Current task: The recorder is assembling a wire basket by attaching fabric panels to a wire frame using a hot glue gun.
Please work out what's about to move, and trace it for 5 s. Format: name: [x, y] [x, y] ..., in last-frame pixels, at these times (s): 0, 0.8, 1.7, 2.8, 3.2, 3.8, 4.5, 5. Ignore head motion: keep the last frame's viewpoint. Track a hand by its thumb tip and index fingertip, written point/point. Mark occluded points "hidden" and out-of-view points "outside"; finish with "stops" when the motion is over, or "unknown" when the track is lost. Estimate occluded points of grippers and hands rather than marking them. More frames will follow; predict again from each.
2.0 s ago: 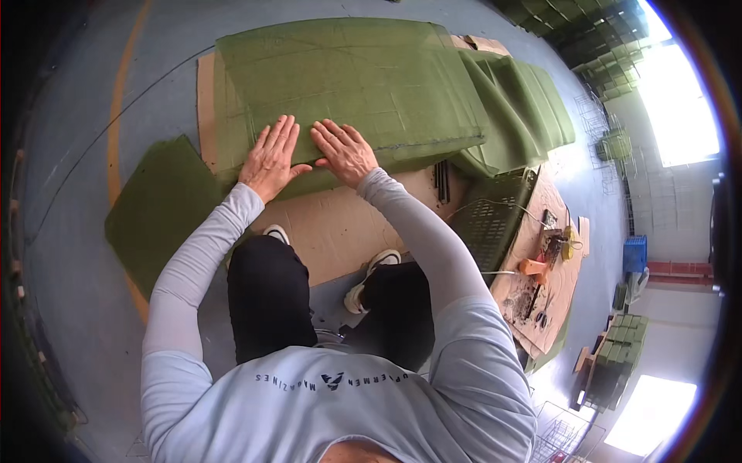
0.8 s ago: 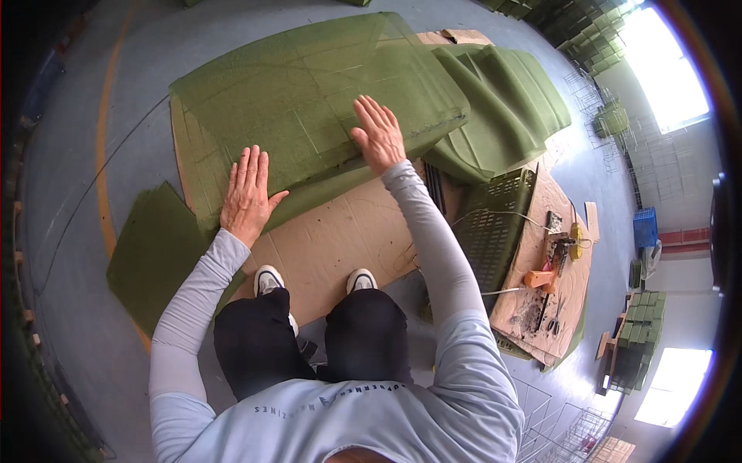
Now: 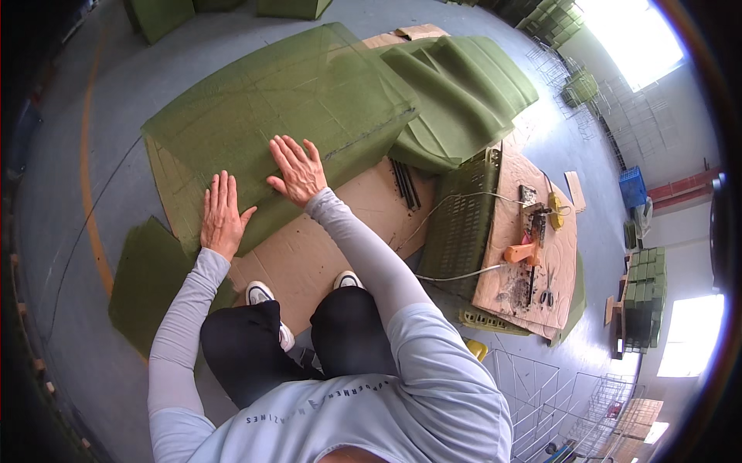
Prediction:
wire basket covered in green mesh fabric: [278, 130] [316, 126] [270, 140] [267, 146] [265, 146] [265, 144] [258, 150] [263, 150]
orange hot glue gun: [530, 247] [563, 245] [337, 221] [327, 229] [287, 249] [278, 255] [268, 261] [278, 253]
left hand: [252, 207]/[229, 175] [290, 185]/[271, 153] [260, 197]/[236, 166] [234, 218]/[213, 193] [231, 218]/[213, 193] [230, 217]/[213, 193] [215, 231]/[195, 201] [213, 232]/[192, 202]
right hand: [271, 180]/[278, 141] [566, 245]/[562, 249] [320, 228]/[326, 226] [311, 237]/[316, 234] [279, 262]/[284, 259] [270, 268]/[275, 266] [264, 273]/[269, 270] [271, 264]/[276, 262]

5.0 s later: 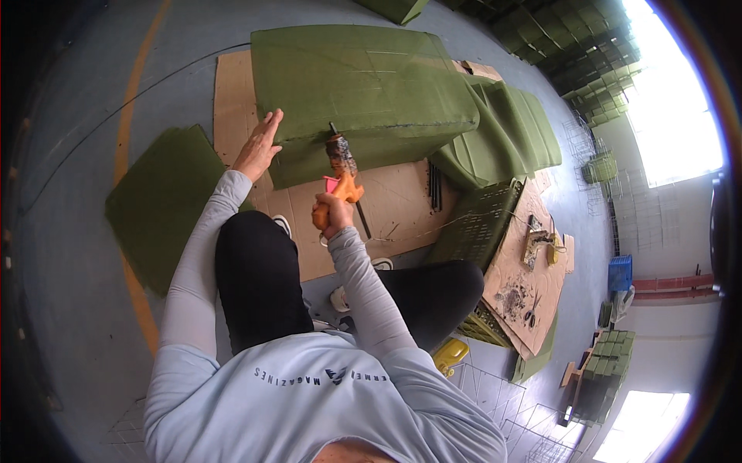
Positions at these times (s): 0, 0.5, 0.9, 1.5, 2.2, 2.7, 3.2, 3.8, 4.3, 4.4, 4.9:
wire basket covered in green mesh fabric: [359, 98] [364, 101] [364, 99] [365, 97] [359, 96] [377, 101] [379, 101] [356, 103] [351, 105] [362, 102] [363, 99]
orange hot glue gun: [343, 179] [404, 173] [391, 173] [309, 187] [493, 162] [536, 283] [529, 272] [524, 259] stops
right hand: [317, 195]/[321, 196] [378, 176]/[381, 178] [363, 182]/[368, 182] [287, 209]/[291, 209] [465, 164]/[471, 165] [518, 262]/[514, 276] [521, 256]/[509, 272] [488, 176]/[479, 174] [454, 159]/[450, 159] [451, 158]/[450, 158] [399, 156]/[430, 129]

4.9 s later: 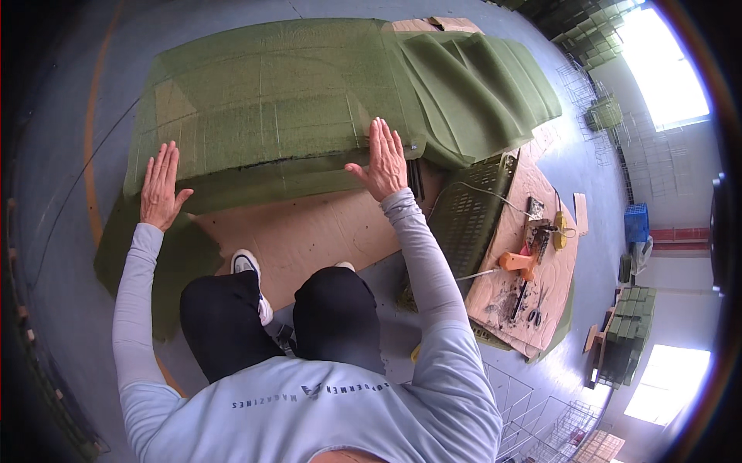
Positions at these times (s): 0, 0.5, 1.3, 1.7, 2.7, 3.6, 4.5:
wire basket covered in green mesh fabric: [278, 110] [265, 112] hidden hidden [260, 116] [255, 112] [268, 112]
left hand: [196, 193]/[175, 146] [263, 177]/[250, 125] [271, 189]/[279, 199] [196, 350]/[191, 347] [281, 167]/[276, 130] [276, 173]/[274, 133] [256, 168]/[251, 132]

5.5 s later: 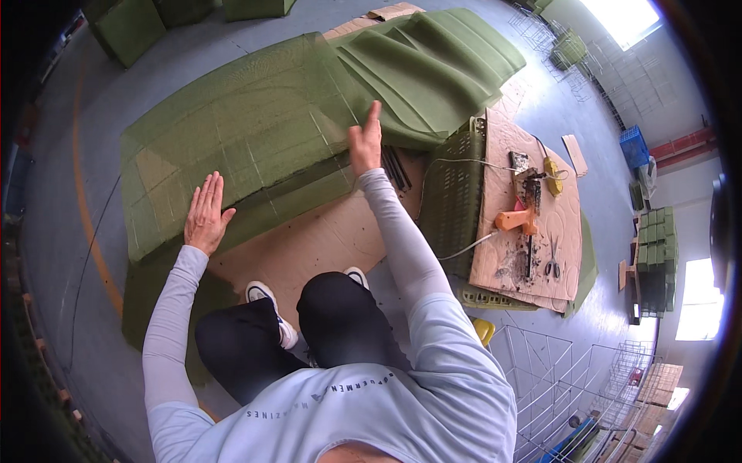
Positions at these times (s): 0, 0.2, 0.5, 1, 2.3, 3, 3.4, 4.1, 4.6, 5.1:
wire basket covered in green mesh fabric: [246, 145] [252, 144] [254, 140] [249, 147] [220, 169] [217, 164] [216, 167] [218, 165] [222, 161] [226, 158]
left hand: [233, 213]/[219, 178] [233, 214]/[217, 179] [237, 213]/[219, 178] [234, 215]/[217, 181] [228, 221]/[205, 191] [193, 231]/[168, 203] [190, 234]/[169, 210] [192, 232]/[170, 209] [192, 232]/[171, 209] [175, 238]/[152, 216]
right hand: [344, 130]/[375, 103] [430, 134]/[432, 126] [358, 123]/[385, 106] [367, 146]/[364, 143] [327, 145]/[334, 116] [263, 187]/[262, 146] [257, 206]/[246, 169] [239, 207]/[229, 190] [257, 198]/[247, 171] [287, 179]/[299, 138]

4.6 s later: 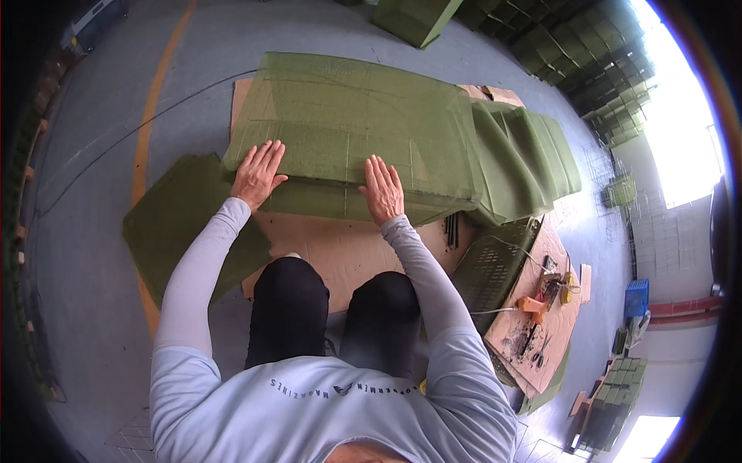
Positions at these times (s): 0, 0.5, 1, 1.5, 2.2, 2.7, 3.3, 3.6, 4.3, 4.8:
wire basket covered in green mesh fabric: [354, 139] [359, 139] [356, 137] [352, 135] [376, 131] [356, 144] [363, 144] [363, 137] [374, 158] [343, 157]
left hand: [285, 177]/[282, 145] [268, 172]/[257, 138] [258, 164]/[245, 138] [260, 154]/[246, 129] [313, 114]/[312, 119] [426, 125]/[403, 100] [419, 148]/[391, 120] [366, 161]/[365, 154] [240, 165]/[245, 158] [161, 120]/[160, 120]
right hand: [361, 186]/[368, 160] [393, 187]/[419, 162] [421, 187]/[441, 167] unknown

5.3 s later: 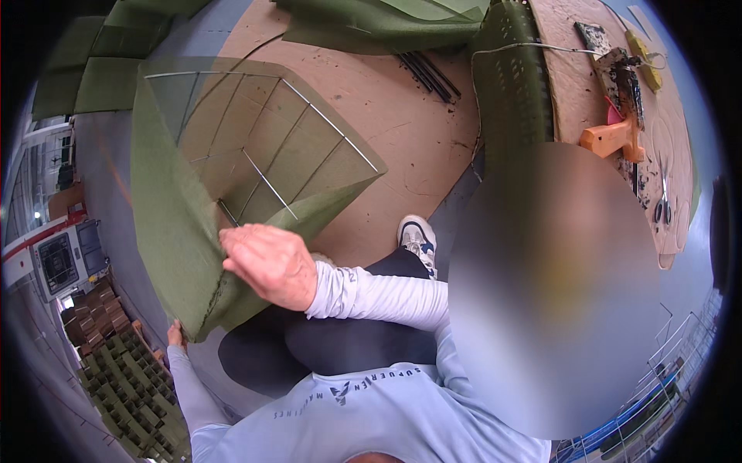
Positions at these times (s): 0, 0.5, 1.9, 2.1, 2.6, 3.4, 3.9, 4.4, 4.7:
wire basket covered in green mesh fabric: [238, 185] [220, 186] [150, 218] [182, 188] [202, 201] [202, 249] [179, 262] [144, 357] [144, 357]
orange hot glue gun: [621, 130] [621, 130] [621, 130] [621, 130] [621, 130] [621, 130] [621, 130] [651, 142] [670, 199]
left hand: [173, 317]/[181, 317] [129, 276]/[139, 271] [236, 236]/[240, 240] [83, 239]/[86, 227] [140, 230]/[145, 225] [126, 307]/[122, 279] [292, 294]/[251, 262] [296, 343]/[275, 339] [346, 394]/[353, 410]
right hand: [232, 265]/[228, 241] [301, 133]/[317, 149] [379, 143]/[387, 160] [376, 86]/[368, 78] [269, 79]/[287, 58] [449, 68]/[381, 44] [605, 120]/[603, 123] [611, 90]/[600, 94] [640, 132]/[637, 111]

